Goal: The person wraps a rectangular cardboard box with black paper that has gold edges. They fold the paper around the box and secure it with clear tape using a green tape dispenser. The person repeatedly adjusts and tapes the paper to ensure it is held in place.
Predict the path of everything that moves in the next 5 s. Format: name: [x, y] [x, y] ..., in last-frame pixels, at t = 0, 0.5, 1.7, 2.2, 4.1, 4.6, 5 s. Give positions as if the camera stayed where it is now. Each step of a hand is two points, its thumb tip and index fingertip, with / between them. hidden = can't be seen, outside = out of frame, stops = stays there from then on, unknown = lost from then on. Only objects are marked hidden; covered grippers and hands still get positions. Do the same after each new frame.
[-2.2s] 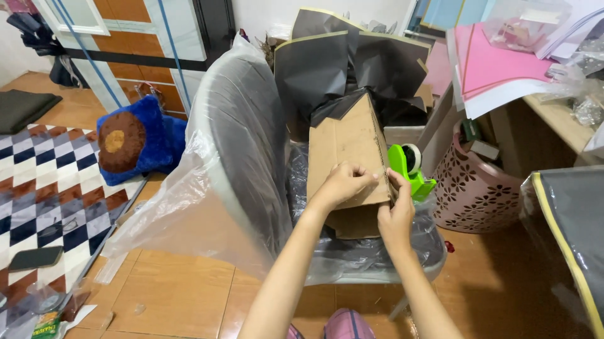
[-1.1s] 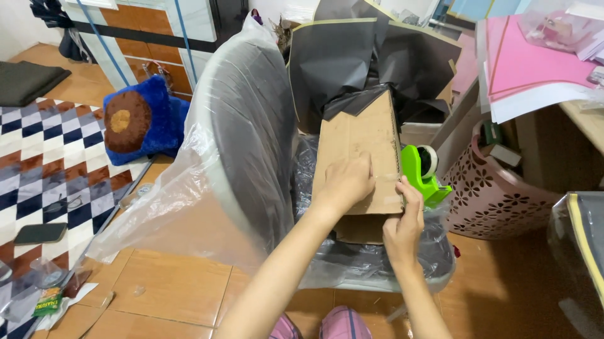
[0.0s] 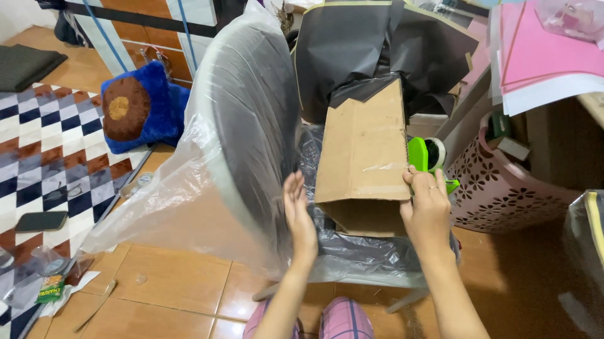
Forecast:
cardboard box with black paper attached: [364, 149] [364, 151] [366, 150] [365, 149] [367, 155] [379, 200] [373, 162]
black paper sheet with gold edges: [598, 226] hidden hidden hidden hidden [529, 79] [434, 69]
left hand: [305, 197]/[294, 174] [335, 221]/[334, 232] [329, 223]/[326, 226] [330, 226]/[322, 218] [374, 197]/[401, 171] [399, 250]/[398, 239] unknown

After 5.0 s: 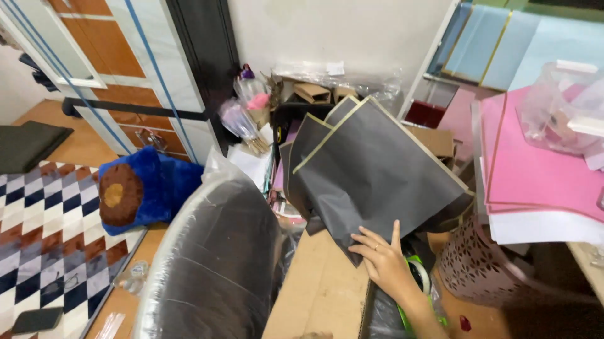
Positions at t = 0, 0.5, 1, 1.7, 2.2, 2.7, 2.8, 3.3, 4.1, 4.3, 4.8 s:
cardboard box with black paper attached: [316, 317] [300, 268] [296, 277] [309, 270] [311, 268] [310, 266] [310, 266] [309, 265] [312, 263] stops
black paper sheet with gold edges: [377, 179] [369, 154] [364, 144] [372, 145] [379, 146] [375, 141] [374, 145] [367, 163] [399, 160] [391, 152] [379, 137]
right hand: [363, 256]/[350, 254] [352, 237]/[339, 217] [353, 229]/[339, 213] [400, 208]/[405, 198] [403, 200]/[406, 198] [405, 189]/[394, 182] [404, 195]/[394, 188] [439, 181]/[436, 177] [442, 103]/[439, 121] [429, 92]/[429, 110] [337, 106]/[339, 107]

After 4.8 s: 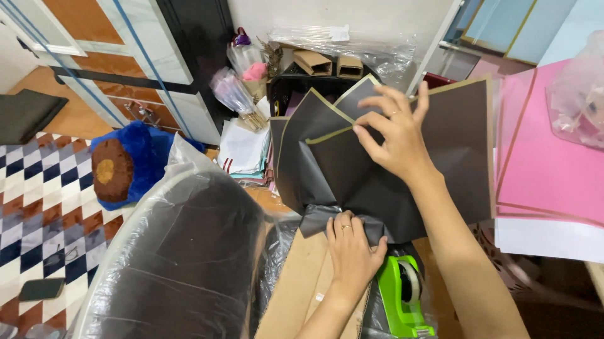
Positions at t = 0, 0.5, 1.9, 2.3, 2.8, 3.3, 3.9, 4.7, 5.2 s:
cardboard box with black paper attached: [316, 287] [312, 287] [323, 289] [322, 289] [320, 290] [324, 288] [323, 296] stops
black paper sheet with gold edges: [406, 162] [391, 161] [388, 163] [386, 164] [387, 164] [390, 156] [389, 161] stops
strip of clear tape: hidden hidden hidden hidden hidden hidden hidden [419, 314] [419, 336]
left hand: [384, 238]/[360, 225] [382, 238]/[358, 223] [381, 230]/[364, 220] [375, 232]/[365, 222] [378, 234]/[375, 220] [383, 235]/[381, 218] stops
right hand: [358, 124]/[361, 126] [387, 110]/[394, 99] [403, 234]/[402, 234] [399, 227]/[399, 233] [400, 225]/[400, 229] outside [437, 323]/[425, 319] [422, 315]/[430, 300] outside

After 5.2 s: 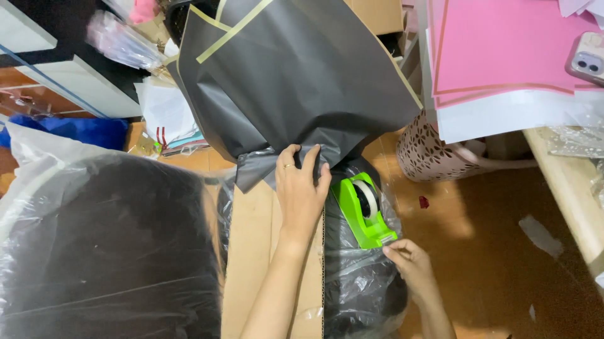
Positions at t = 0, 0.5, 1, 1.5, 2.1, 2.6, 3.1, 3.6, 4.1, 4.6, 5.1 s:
black paper sheet with gold edges: [308, 75] [303, 74] [302, 70] [303, 67] stops
strip of clear tape: [385, 243] [393, 232] [317, 140] [298, 139] [308, 139] [309, 145] [313, 143] [312, 145] [310, 145] [319, 151] [321, 156]
left hand: [322, 164]/[316, 147] [311, 168]/[313, 147] [313, 168]/[303, 142] [314, 168]/[288, 139] [314, 168]/[300, 145] [314, 168]/[299, 145] [314, 168]/[309, 149] [314, 168]/[306, 148] [312, 170]/[296, 143] [312, 168]/[309, 152] [312, 170]/[309, 152]
right hand: [385, 251]/[389, 253] [398, 233]/[395, 233] [330, 139]/[329, 134] [310, 135]/[309, 132] [325, 136]/[328, 135] [324, 148]/[334, 148] [330, 145]/[340, 148] [329, 148]/[330, 145] [331, 150]/[332, 150] [345, 159]/[346, 152] [346, 164]/[348, 155]

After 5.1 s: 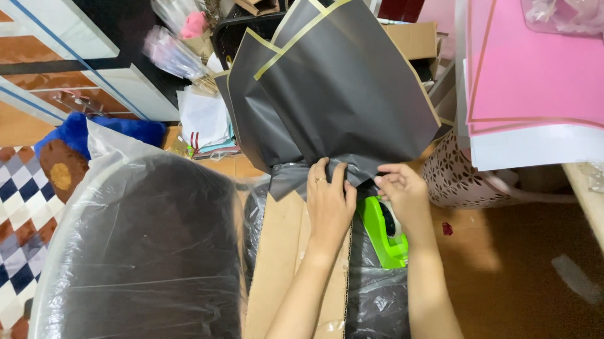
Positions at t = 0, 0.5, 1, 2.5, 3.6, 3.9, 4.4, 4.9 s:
black paper sheet with gold edges: [347, 87] [346, 87] [345, 86] [345, 98] [346, 102] [347, 101] [353, 102] [341, 100]
strip of clear tape: [356, 169] [353, 169] [351, 167] [344, 162] [338, 164] stops
left hand: [344, 182]/[343, 165] [344, 183]/[343, 165] [344, 182]/[343, 164] [346, 181]/[332, 162] [346, 181]/[331, 164] [345, 180]/[329, 164] [332, 183]/[324, 169] [318, 186]/[321, 167]
right hand: [377, 180]/[380, 172] [378, 178]/[385, 171] [376, 177]/[383, 170] [359, 172]/[364, 170] [390, 163]/[388, 153] [393, 156]/[389, 148] [439, 138]/[435, 137] [417, 227]/[410, 222]

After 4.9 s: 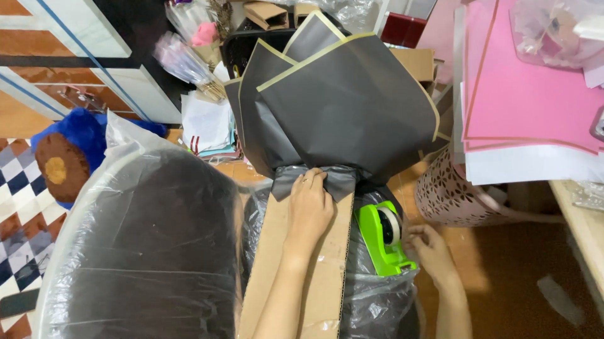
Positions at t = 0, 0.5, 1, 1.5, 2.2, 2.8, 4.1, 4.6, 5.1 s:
strip of clear tape: hidden [397, 247] [416, 277] [406, 274] [379, 220] [322, 173] [324, 166] [326, 167] [318, 168]
left hand: [321, 191]/[324, 173] [319, 188]/[324, 173] [317, 188]/[328, 174] [315, 188]/[327, 171] [312, 180]/[323, 169] [314, 179]/[312, 180] [301, 173]/[301, 174] stops
right hand: [412, 237]/[406, 232] [399, 246]/[407, 230] [423, 284]/[425, 273] [402, 282]/[406, 280] [379, 232]/[378, 223] [339, 190]/[330, 172] [338, 166]/[349, 159] [341, 165]/[350, 158] [334, 176]/[326, 168]

